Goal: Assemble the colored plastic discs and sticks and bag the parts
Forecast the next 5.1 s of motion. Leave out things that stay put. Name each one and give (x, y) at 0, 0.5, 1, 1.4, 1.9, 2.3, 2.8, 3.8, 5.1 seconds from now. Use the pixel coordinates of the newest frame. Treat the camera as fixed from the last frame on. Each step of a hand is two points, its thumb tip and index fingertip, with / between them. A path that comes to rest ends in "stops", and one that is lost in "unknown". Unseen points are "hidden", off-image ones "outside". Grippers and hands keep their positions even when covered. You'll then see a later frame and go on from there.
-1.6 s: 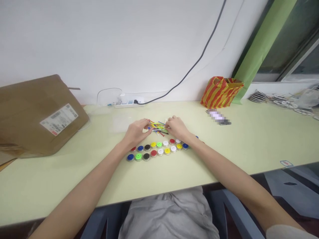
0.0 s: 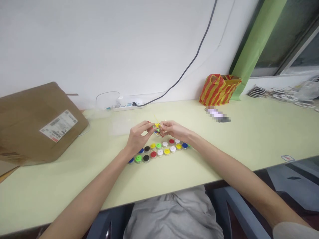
yellow plastic disc: (157, 125) (158, 125) (159, 128) (160, 131) (160, 132) (156, 125) (181, 123) stops
blue plastic disc: (196, 136) (196, 136) (196, 136) (196, 136) (196, 136) (196, 136) (196, 136) (196, 136) (194, 129)
yellow plastic stick: (158, 123) (158, 124) (159, 126) (160, 129) (160, 130) (156, 125) (178, 123) stops
left hand: (155, 129)/(157, 127) (156, 130)/(157, 127) (156, 129)/(159, 130) (158, 131)/(160, 131) (156, 132)/(160, 133) (156, 129)/(155, 128) (147, 125)/(154, 120) (144, 126)/(149, 125) (148, 129)/(153, 130)
right hand: (159, 127)/(163, 132) (160, 125)/(163, 134) (161, 128)/(162, 131) (161, 130)/(165, 131) (160, 134)/(165, 132) (156, 127)/(158, 126) (183, 124)/(183, 124) (183, 122)/(181, 123) (197, 131)/(194, 130)

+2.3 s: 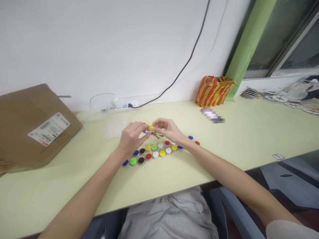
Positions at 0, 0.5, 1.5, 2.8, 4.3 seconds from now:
yellow plastic disc: (151, 127) (176, 124) stops
blue plastic disc: (190, 137) (190, 137) (190, 137) (189, 131) (142, 131)
yellow plastic stick: (151, 127) (174, 124) stops
left hand: (151, 132)/(150, 130) (142, 128)/(149, 122) (139, 128)/(145, 127) (143, 132)/(148, 133) (146, 131)/(146, 128)
right hand: (151, 129)/(152, 129) (179, 125)/(179, 126) (179, 124)/(177, 124) (192, 132)/(190, 131) (153, 125)/(152, 125)

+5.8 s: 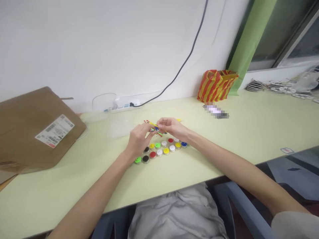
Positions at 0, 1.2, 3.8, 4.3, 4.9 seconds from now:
blue plastic disc: (157, 129) (158, 133) (179, 125) stops
yellow plastic stick: (154, 124) (157, 131) (177, 125) stops

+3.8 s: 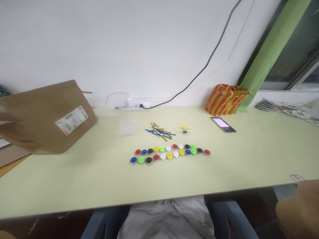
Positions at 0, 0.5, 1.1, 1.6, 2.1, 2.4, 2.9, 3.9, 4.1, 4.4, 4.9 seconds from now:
green plastic disc: (193, 146) (193, 146) (193, 145) (194, 139) (180, 131) (157, 128) (154, 131) (155, 132) (155, 131) (157, 131) (159, 132)

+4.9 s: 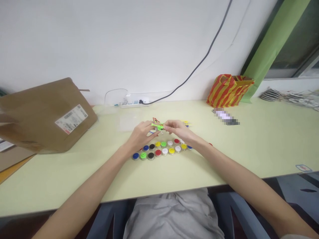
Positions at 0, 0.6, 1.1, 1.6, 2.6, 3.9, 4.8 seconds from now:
green plastic disc: (160, 127) (160, 131) (160, 134) (163, 135) (189, 131) hidden hidden
black plastic disc: (189, 140) (189, 140) (189, 140) (189, 140) (189, 140) (176, 125) (152, 128)
green plastic stick: (158, 125) (157, 129) (159, 131) (163, 133) (187, 131) hidden hidden
left hand: (159, 132)/(160, 129) (161, 134)/(161, 131) (162, 136)/(159, 137) (162, 135)/(159, 139) (155, 129)/(161, 121) (160, 131)/(163, 125) (156, 129)/(151, 133)
right hand: (163, 127)/(164, 130) (161, 129)/(164, 133) (162, 133)/(165, 136) (161, 135)/(166, 137) (191, 131)/(191, 130) (177, 126)/(177, 128) (165, 122)/(164, 123)

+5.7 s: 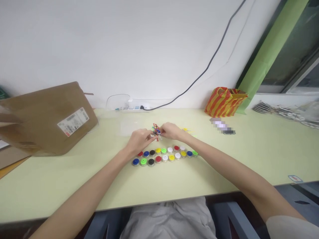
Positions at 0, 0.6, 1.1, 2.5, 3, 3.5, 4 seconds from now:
black plastic disc: (153, 135) (153, 135) (154, 134) (161, 134) (160, 136) (169, 132) (191, 142)
black plastic stick: hidden (160, 133) (160, 132) (161, 133) (160, 136) (167, 132) (188, 142)
left hand: (157, 137)/(151, 140) (156, 137)/(151, 139) (156, 137)/(152, 139) (163, 139)/(159, 142) (162, 140)/(160, 141) (166, 141)/(164, 134) (158, 134)/(161, 126)
right hand: (163, 134)/(163, 136) (161, 135)/(162, 135) (158, 129)/(157, 129) (167, 134)/(165, 138) (165, 138)/(165, 143) (171, 131)/(171, 133) (191, 144)/(193, 141)

